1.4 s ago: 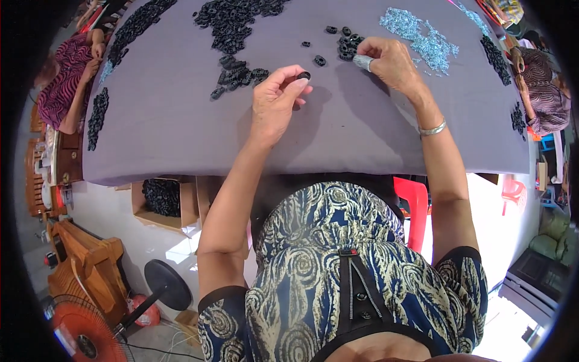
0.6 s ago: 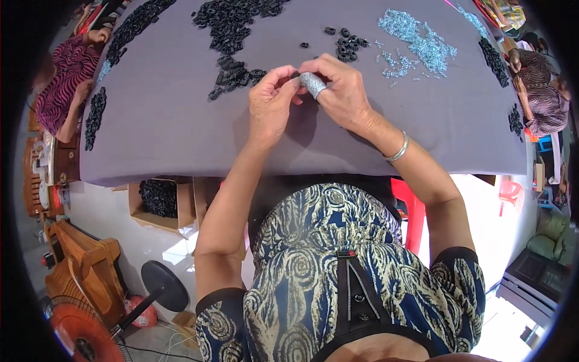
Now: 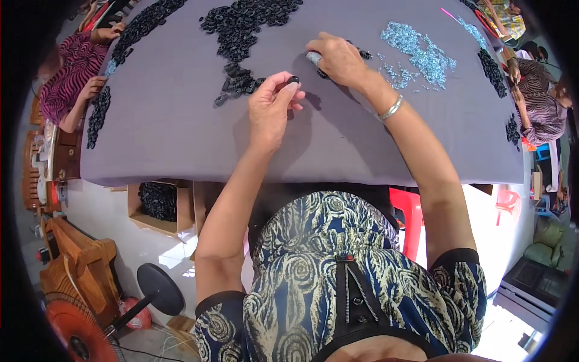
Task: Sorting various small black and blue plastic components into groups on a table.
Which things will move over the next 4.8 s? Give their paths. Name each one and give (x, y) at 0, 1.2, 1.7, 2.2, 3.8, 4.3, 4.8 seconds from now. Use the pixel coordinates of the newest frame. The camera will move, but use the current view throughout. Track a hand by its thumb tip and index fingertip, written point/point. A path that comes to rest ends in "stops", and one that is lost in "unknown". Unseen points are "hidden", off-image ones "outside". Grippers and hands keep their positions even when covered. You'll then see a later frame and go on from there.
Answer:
black oval plastic piece: (293, 81) (305, 84) (307, 91) (302, 88) (304, 85) (310, 89) (308, 87)
small black plastic insert: (309, 49) (308, 80) (310, 87) hidden (324, 89) stops
left hand: (294, 84)/(295, 76) (304, 89)/(304, 79) (307, 95)/(308, 84) (303, 91)/(306, 82) (303, 87)/(305, 78) (310, 93)/(311, 83) (308, 91)/(310, 82)
right hand: (321, 52)/(312, 46) (325, 81)/(311, 78) (317, 87)/(315, 87) (314, 87)/(311, 81) (346, 132)/(350, 125) (325, 80)/(322, 80) (319, 82)/(316, 82)

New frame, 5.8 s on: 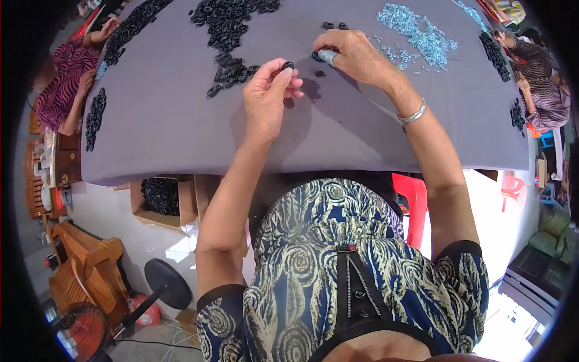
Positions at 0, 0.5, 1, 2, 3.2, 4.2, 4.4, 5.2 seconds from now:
black oval plastic piece: (288, 66) (290, 68) (296, 70) (300, 72) (301, 72) (301, 75) (297, 76) (296, 69)
small black plastic insert: (319, 73) (316, 74) (319, 69) (303, 62) (305, 65) (302, 72) (298, 74) hidden
left hand: (288, 70)/(289, 61) (292, 71)/(292, 63) (296, 74)/(298, 66) (299, 77)/(301, 66) (301, 78)/(302, 66) (302, 79)/(302, 69) (300, 80)/(301, 69) (296, 72)/(300, 64)
right hand: (333, 51)/(320, 44) (336, 75)/(316, 65) (329, 69)/(318, 63) (307, 63)/(304, 64) (315, 64)/(307, 61) (314, 70)/(307, 68) (314, 72)/(306, 70) (306, 83)/(301, 67)

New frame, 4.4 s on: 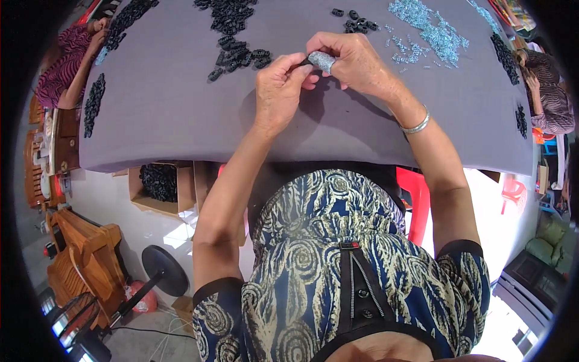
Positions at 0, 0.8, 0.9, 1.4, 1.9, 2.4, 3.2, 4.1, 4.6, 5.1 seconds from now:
black oval plastic piece: (305, 62) (304, 54) (303, 53) (309, 59) (304, 56) (285, 46) hidden hidden hidden hidden
left hand: (307, 66)/(309, 55) (304, 57)/(308, 49) (304, 57)/(308, 49) (304, 57)/(309, 56) (307, 60)/(311, 54) (282, 53)/(282, 45) (261, 59)/(208, 40) (259, 57)/(218, 38) (259, 80)/(213, 42) (271, 69)/(254, 30)
right hand: (322, 59)/(314, 55) (314, 69)/(309, 53) (313, 67)/(310, 53) (312, 67)/(311, 56) (312, 70)/(309, 53) (314, 64)/(311, 44) (324, 56)/(322, 52) (319, 61)/(321, 57) (322, 64)/(320, 60) (316, 63)/(319, 58)

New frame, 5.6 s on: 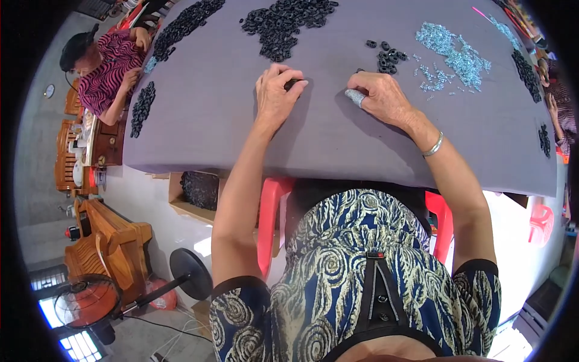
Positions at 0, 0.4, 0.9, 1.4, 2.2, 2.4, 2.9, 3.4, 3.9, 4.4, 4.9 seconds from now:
bunch of assembled black plastic pieces: (286, 84) (258, 109) hidden hidden hidden hidden hidden hidden hidden hidden hidden
small cluster of black oval rings: (388, 58) (388, 58) (388, 58) (388, 58) (385, 61) (378, 64) (372, 67) (374, 74) (379, 76) stops
pinch of small blue springs: (435, 80) (435, 80) (435, 80) (435, 80) (435, 80) (435, 80) (435, 80) (435, 80) (435, 81) (436, 83) (402, 56)
left hand: (306, 86)/(301, 80) (277, 106)/(275, 100) (227, 173)/(224, 170) (239, 142)/(236, 140) (323, 89)/(319, 80) (325, 89)/(321, 81) (326, 90)/(323, 84) (330, 98)/(327, 92) (348, 75)/(346, 66) (357, 104)/(354, 89) (348, 83)/(350, 71)
right hand: (354, 94)/(356, 89) (356, 91)/(355, 86) (358, 88)/(357, 84) (354, 92)/(355, 87) (393, 59)/(391, 47) (388, 61)/(379, 46) (390, 67)/(377, 49) (395, 75)/(377, 58) (423, 73)/(419, 62) (436, 106)/(436, 96) (408, 71)/(401, 64)

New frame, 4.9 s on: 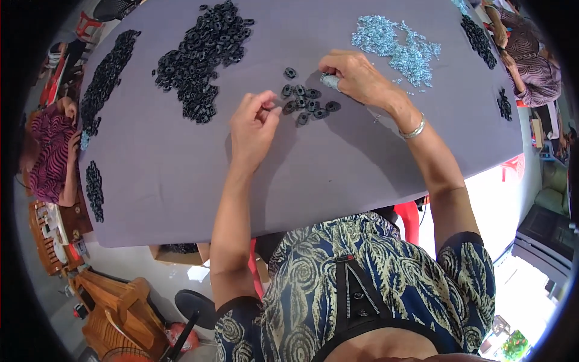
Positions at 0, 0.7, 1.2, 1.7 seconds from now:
pinch of small blue springs: (327, 76) (304, 69) stops
handful of black oval rings: (231, 52) (231, 52) (239, 40) (221, 75)
left hand: (277, 111)/(275, 98) (258, 103)/(256, 97) (267, 107)/(266, 99) (241, 104)/(238, 96)
right hand: (336, 75)/(328, 69) (292, 41)/(286, 34) (256, 30)/(254, 22) (233, 72)/(225, 64)

